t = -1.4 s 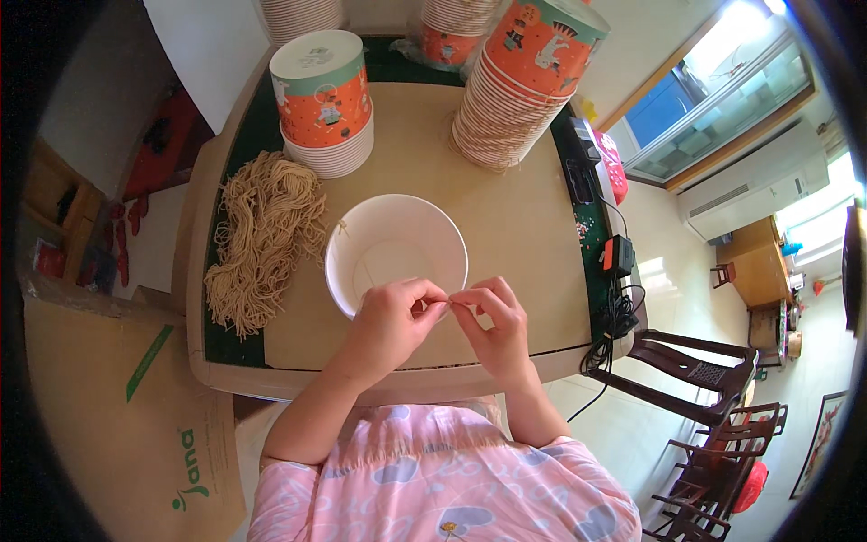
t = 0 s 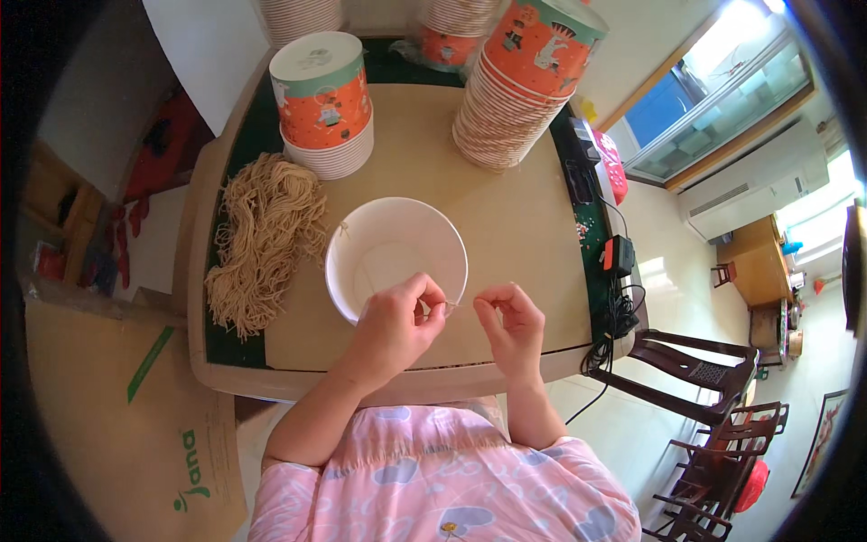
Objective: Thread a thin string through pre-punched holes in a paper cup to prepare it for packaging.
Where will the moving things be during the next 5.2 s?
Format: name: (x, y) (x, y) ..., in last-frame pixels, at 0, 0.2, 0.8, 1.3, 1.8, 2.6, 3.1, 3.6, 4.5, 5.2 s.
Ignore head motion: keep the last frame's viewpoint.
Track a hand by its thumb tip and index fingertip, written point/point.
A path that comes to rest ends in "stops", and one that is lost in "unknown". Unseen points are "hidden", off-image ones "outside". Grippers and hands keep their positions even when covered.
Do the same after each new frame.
thin beige string: (447, 305) (448, 306) (449, 308) (448, 307) (456, 300) (456, 300) (456, 300) (433, 309) (439, 302) (429, 302)
left hand: (442, 307)/(435, 304) (443, 307)/(436, 304) (444, 310)/(436, 305) (443, 308)/(438, 303) (454, 305)/(449, 301) (454, 300)/(447, 302) (452, 301)/(445, 303) (450, 285)/(436, 314) stops
right hand: (469, 309)/(472, 301) (460, 313)/(463, 304) (471, 304)/(476, 299) (461, 311)/(470, 298) (482, 304)/(493, 289) (467, 307)/(471, 297) (470, 299)/(478, 303) (443, 316)/(451, 313) (439, 322)/(442, 316) (433, 309)/(438, 301)

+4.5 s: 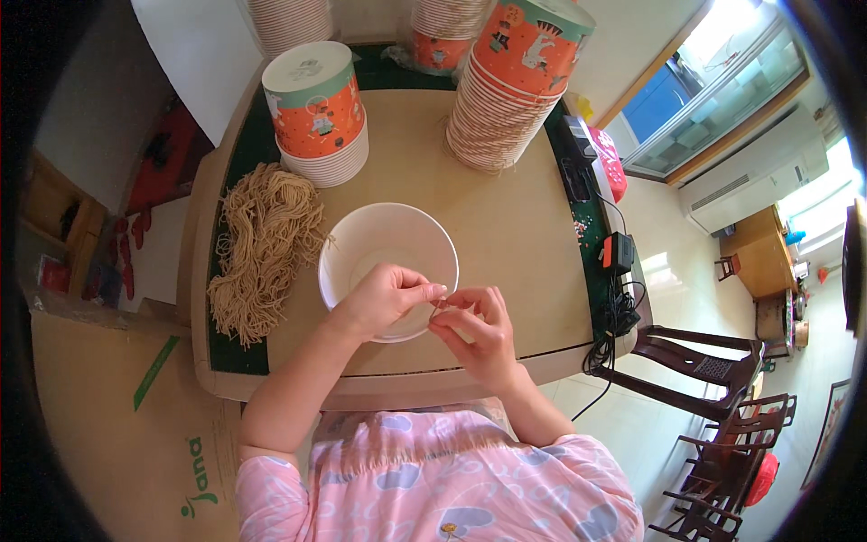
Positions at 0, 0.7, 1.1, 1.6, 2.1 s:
left hand: (442, 291)/(441, 300) (440, 288)/(435, 301) (439, 298)/(436, 297) (445, 313)/(443, 308) (438, 308)/(437, 303)
right hand: (436, 325)/(439, 319) (431, 312)/(435, 304) (447, 307)/(452, 305) stops

